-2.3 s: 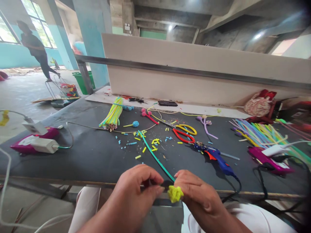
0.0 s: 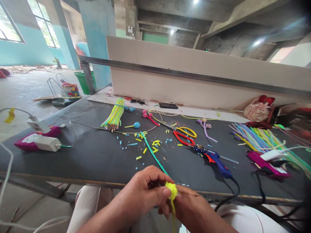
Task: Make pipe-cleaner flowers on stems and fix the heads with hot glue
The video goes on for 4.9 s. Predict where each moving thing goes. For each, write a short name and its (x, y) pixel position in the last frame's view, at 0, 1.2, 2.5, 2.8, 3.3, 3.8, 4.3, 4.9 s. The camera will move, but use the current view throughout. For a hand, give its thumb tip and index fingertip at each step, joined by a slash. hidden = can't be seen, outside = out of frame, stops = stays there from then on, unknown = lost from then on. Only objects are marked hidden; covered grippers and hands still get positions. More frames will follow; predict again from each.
yellow pipe-cleaner flower: (171, 191) (172, 197) (155, 210) (155, 211) (157, 215) (157, 220) (148, 188) (152, 178)
left hand: (177, 190)/(171, 185) (171, 207)/(164, 185) (159, 222)/outside (157, 221)/outside (160, 226)/outside (153, 228)/outside (148, 189)/(150, 196) (155, 186)/(151, 191)
right hand: (173, 193)/(164, 205) (172, 201)/(163, 203) (168, 212)/(162, 215) (168, 208)/(165, 221) (170, 214)/(166, 225) outside/(151, 213) (174, 180)/(164, 167) (161, 186)/(158, 185)

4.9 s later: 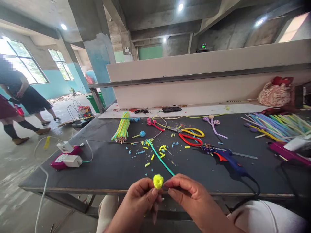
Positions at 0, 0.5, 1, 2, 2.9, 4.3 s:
yellow pipe-cleaner flower: (158, 182) (168, 181) (169, 190) (169, 188) (171, 182) (165, 200)
left hand: (160, 188)/(159, 194) (161, 191)/(162, 200) (166, 187)/(163, 199) (162, 196)/(162, 197) (161, 197)/(169, 192) (151, 200)/(155, 202)
right hand: (167, 188)/(164, 188) (169, 195)/(165, 177) (172, 191)/(168, 184) (166, 194)/(168, 195) (167, 188)/(160, 186) (168, 205)/(164, 213)

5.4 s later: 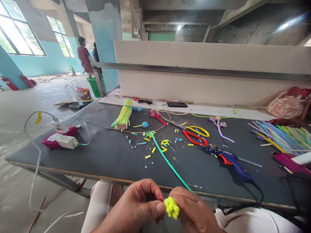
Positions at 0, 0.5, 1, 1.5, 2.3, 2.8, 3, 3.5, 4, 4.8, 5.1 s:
yellow pipe-cleaner flower: (171, 207) (168, 214) (165, 216) (163, 214) outside outside outside (175, 212) (178, 200) (177, 196) (175, 197)
left hand: (168, 207)/(160, 203) (170, 217)/(161, 204) (169, 221)/(159, 208) (164, 218)/(159, 205) outside outside outside (166, 198)/(169, 207) (170, 199)/(172, 205) (166, 201)/(169, 209) (169, 199)/(172, 204)
right hand: (174, 208)/(166, 217) (176, 216)/(171, 223) (173, 220)/(169, 225) (168, 221)/(170, 225) outside outside outside (180, 211)/(188, 232) (183, 205)/(183, 220) (175, 205)/(177, 221) (175, 206)/(179, 225)

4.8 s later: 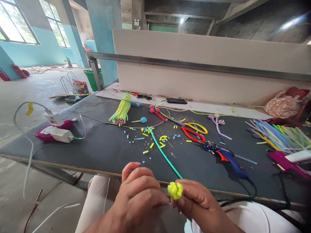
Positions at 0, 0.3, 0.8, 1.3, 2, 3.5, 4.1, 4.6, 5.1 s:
yellow pipe-cleaner flower: (175, 190) (173, 192) (172, 195) (170, 201) (171, 201) (168, 202) (167, 201) (170, 206) (171, 215)
left hand: (165, 195)/(168, 204) (167, 194)/(170, 199) (168, 195)/(167, 203) (159, 202)/(168, 216) (162, 202)/(168, 209) (164, 201)/(166, 210) (158, 196)/(160, 212) (159, 196)/(165, 210) (163, 197)/(170, 219)
right hand: (173, 199)/(174, 214) (173, 200)/(176, 219) (172, 203)/(173, 221) (170, 208)/(170, 227) (172, 209)/(170, 227) (169, 207)/(169, 225) (169, 207)/(170, 224) (173, 210)/(173, 232) (173, 221)/outside

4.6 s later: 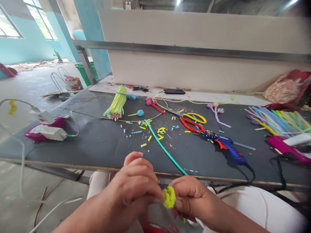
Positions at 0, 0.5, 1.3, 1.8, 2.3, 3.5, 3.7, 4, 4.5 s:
yellow pipe-cleaner flower: (169, 197) (170, 206) (178, 181) (176, 184) (173, 182) (177, 192) (177, 193) (177, 195) (175, 183)
left hand: (157, 189)/(164, 202) (161, 190)/(169, 212) (168, 182)/(171, 188) (170, 183)/(177, 189) (162, 176)/(166, 189) (167, 182)/(168, 191) (166, 180)/(167, 191) (166, 179)/(166, 193) (165, 172)/(169, 179)
right hand: (173, 202)/(173, 222) (172, 212)/(184, 229) (180, 187)/(179, 201) (179, 186)/(176, 199) (176, 186)/(177, 199) (180, 189)/(183, 204) (179, 189)/(185, 206) (177, 190)/(185, 209) (187, 197)/(181, 204)

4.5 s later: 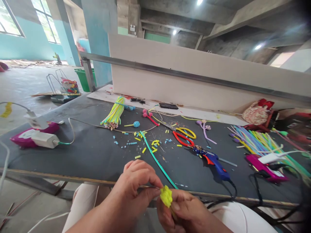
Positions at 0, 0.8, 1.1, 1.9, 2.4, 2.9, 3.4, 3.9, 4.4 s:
yellow pipe-cleaner flower: (166, 196) (164, 198) (162, 197) (161, 211) (159, 218) (164, 206) (158, 214) (154, 226) (158, 217)
left hand: (157, 185)/(160, 192) (156, 190)/(159, 198) (154, 191)/(157, 199) (161, 212)/(156, 219) (149, 206)/(158, 229) (152, 210)/(147, 213) (154, 216)/(149, 223) (148, 230)/(143, 227) (153, 218)/(146, 222)
right hand: (176, 210)/(171, 218) (166, 207)/(160, 225) (164, 203)/(163, 225) (163, 219)/outside (162, 219)/outside (167, 208)/(162, 218) (161, 213)/(160, 228) (158, 221)/outside (163, 214)/(158, 228)

